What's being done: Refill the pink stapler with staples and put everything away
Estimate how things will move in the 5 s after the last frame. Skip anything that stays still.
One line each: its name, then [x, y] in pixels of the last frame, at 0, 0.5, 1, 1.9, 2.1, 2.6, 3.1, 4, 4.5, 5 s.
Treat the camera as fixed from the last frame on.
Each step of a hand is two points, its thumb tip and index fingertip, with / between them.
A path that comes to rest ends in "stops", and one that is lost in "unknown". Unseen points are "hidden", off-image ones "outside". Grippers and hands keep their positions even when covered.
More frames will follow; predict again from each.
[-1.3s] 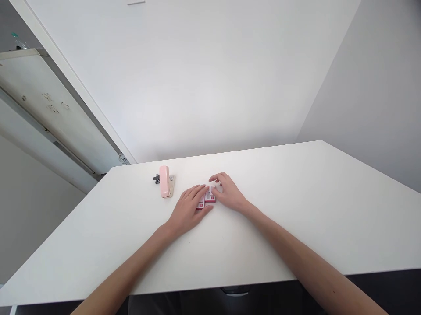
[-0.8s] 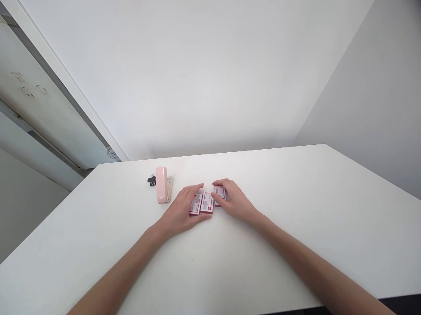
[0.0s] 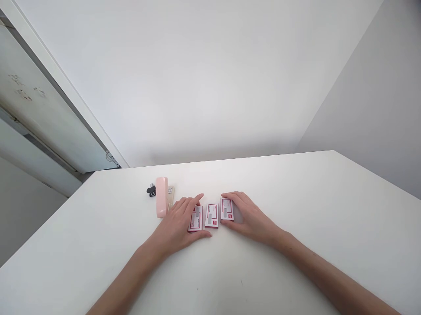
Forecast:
pink stapler: [163, 196] [163, 196] [163, 196] [163, 196] [163, 196] [163, 196] [164, 189] [172, 238] [187, 270] [226, 229]
red and white staple box: [227, 209] [226, 203] [217, 224] [215, 224] [215, 224] [224, 205] [225, 207] [224, 211] stops
left hand: [211, 235]/[205, 197] [212, 230]/[202, 197] [212, 215]/[213, 212] [216, 219]/[224, 214] [217, 219]/[224, 215] [175, 194]/[161, 181] [166, 190]/[158, 180] [182, 192]/[189, 193] [216, 229]/[226, 252] [233, 263]/[233, 247]
right hand: [224, 221]/[220, 199] [225, 213]/[224, 196] [219, 239]/[215, 215] [224, 237]/[216, 215] [224, 236]/[215, 214] [227, 217]/[226, 195] [227, 216]/[224, 201] [223, 216]/[222, 203] [225, 243]/[221, 230] [242, 197]/[238, 203]

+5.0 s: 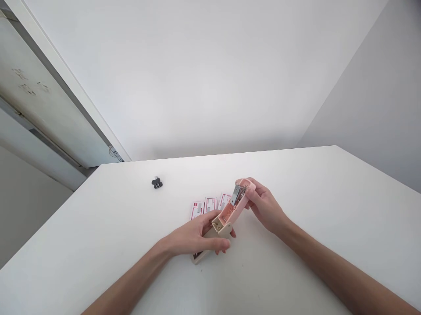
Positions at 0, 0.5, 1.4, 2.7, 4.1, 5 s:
pink stapler: [227, 217] [233, 210] [228, 216] [237, 198] [244, 197] [244, 197]
red and white staple box: [210, 206] [210, 206] [210, 206] [194, 198] [181, 195] [181, 195]
left hand: [233, 245]/[233, 233] [229, 233]/[232, 212] [218, 221]/[219, 218] [196, 201]/[199, 190] [212, 207]/[207, 191] [213, 208]/[209, 194]
right hand: [243, 187]/[239, 193] [244, 191]/[236, 189] [224, 220]/[223, 208] [261, 173]/[254, 178] [234, 199]/[229, 190] [235, 196]/[232, 197]

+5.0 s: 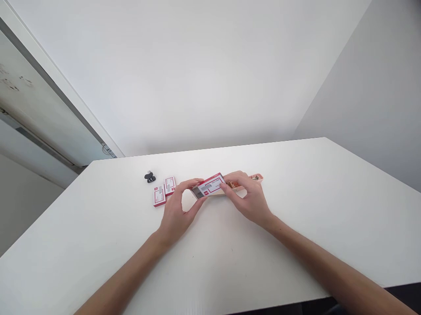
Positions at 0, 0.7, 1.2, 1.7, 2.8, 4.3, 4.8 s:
red and white staple box: [210, 186] [206, 192] [212, 187] [221, 177] [202, 187] hidden [134, 188]
left hand: [203, 197]/[199, 184] [195, 193]/[199, 184] [201, 198]/[202, 189] [204, 201]/[206, 187] [191, 185]/[193, 183] [143, 174]/[143, 168] [201, 200]/[211, 189]
right hand: [224, 185]/[221, 186] [223, 193]/[216, 198] [228, 184]/[224, 188] [234, 174]/[230, 176] [216, 201]/[214, 181] [210, 218]/[210, 219] [212, 207]/[208, 209]

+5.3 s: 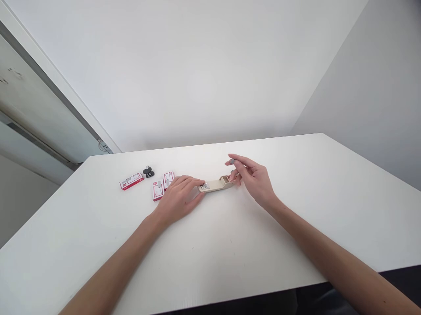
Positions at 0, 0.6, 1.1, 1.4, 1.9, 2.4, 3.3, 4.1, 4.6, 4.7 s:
pink stapler: [222, 182] [217, 175] [216, 175] [216, 175] [218, 177] [218, 178] [220, 176] [227, 180] [222, 187] [221, 188]
left hand: [202, 194]/[206, 186] [196, 187]/[197, 181] [196, 187]/[196, 180] [196, 187]/[196, 180] [195, 187]/[198, 181] [196, 187]/[197, 181] [196, 187]/[197, 181] [206, 199]/[207, 191] [210, 204]/[211, 196] [210, 204]/[212, 197]
right hand: [235, 160]/[228, 157] [239, 158]/[236, 157] [236, 160]/[235, 158] [239, 157]/[235, 158] [233, 167]/[227, 168] [231, 169]/[226, 171] [245, 156]/[239, 157] [231, 167]/[229, 156] [219, 187]/[213, 176] [217, 190]/[210, 178]

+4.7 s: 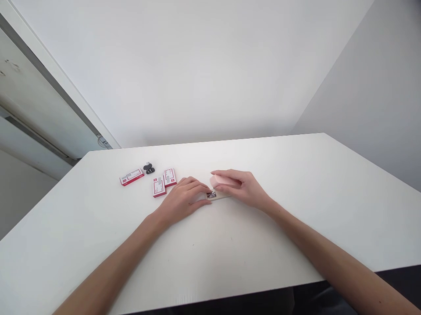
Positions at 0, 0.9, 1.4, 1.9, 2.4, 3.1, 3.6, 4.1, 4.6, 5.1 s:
pink stapler: [222, 186] [223, 176] [227, 174] [230, 175] [230, 175] [227, 175] stops
red and white staple box: [159, 186] [159, 186] [159, 186] hidden hidden [182, 188] [204, 189] [204, 188] [214, 182] [219, 185]
red and white staple box: [170, 177] [170, 177] [170, 177] [170, 177] [177, 176] [195, 182] [215, 186] [216, 197] stops
left hand: [210, 202]/[212, 195] [202, 189]/[202, 182] [200, 189]/[204, 184] [186, 174]/[178, 161] [186, 181]/[178, 167] [194, 200]/[189, 170] [218, 199]/[212, 174] [206, 203]/[202, 181] [217, 193]/[210, 173] [220, 198]/[215, 170]
right hand: [217, 187]/[211, 176] [221, 181]/[216, 162] [224, 173]/[229, 152] [249, 170]/[242, 165] [252, 175]/[250, 171] [237, 175]/[232, 172] [235, 175]/[228, 171] [235, 175]/[232, 171] stops

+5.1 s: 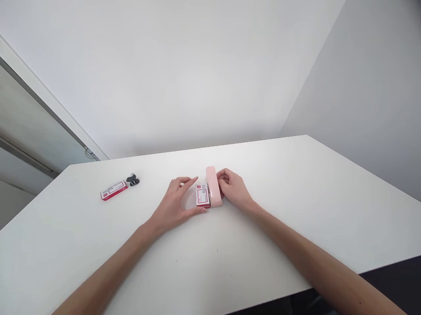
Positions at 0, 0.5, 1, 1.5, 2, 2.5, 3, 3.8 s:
red and white staple box: [113, 190] [113, 190] [120, 191] [170, 189] [186, 185] [203, 192] [200, 196] [200, 196]
bunch of black keys: [133, 179] [133, 179] [133, 179] [133, 179] [133, 179] [133, 179] [133, 179] [156, 177]
left hand: [205, 209]/[200, 179] [156, 175]/[138, 161] [157, 183]/[138, 169] [177, 190]/[168, 169] [192, 195]/[174, 170] [207, 204]/[194, 174] [172, 179]/[175, 176] [160, 187]/[164, 172]
right hand: [221, 185]/[217, 181] [222, 185]/[218, 180] [222, 185]/[218, 180] [221, 185]/[218, 180] [221, 185]/[218, 180] [220, 184]/[216, 180] [225, 177]/[223, 172] [225, 177]/[226, 174]

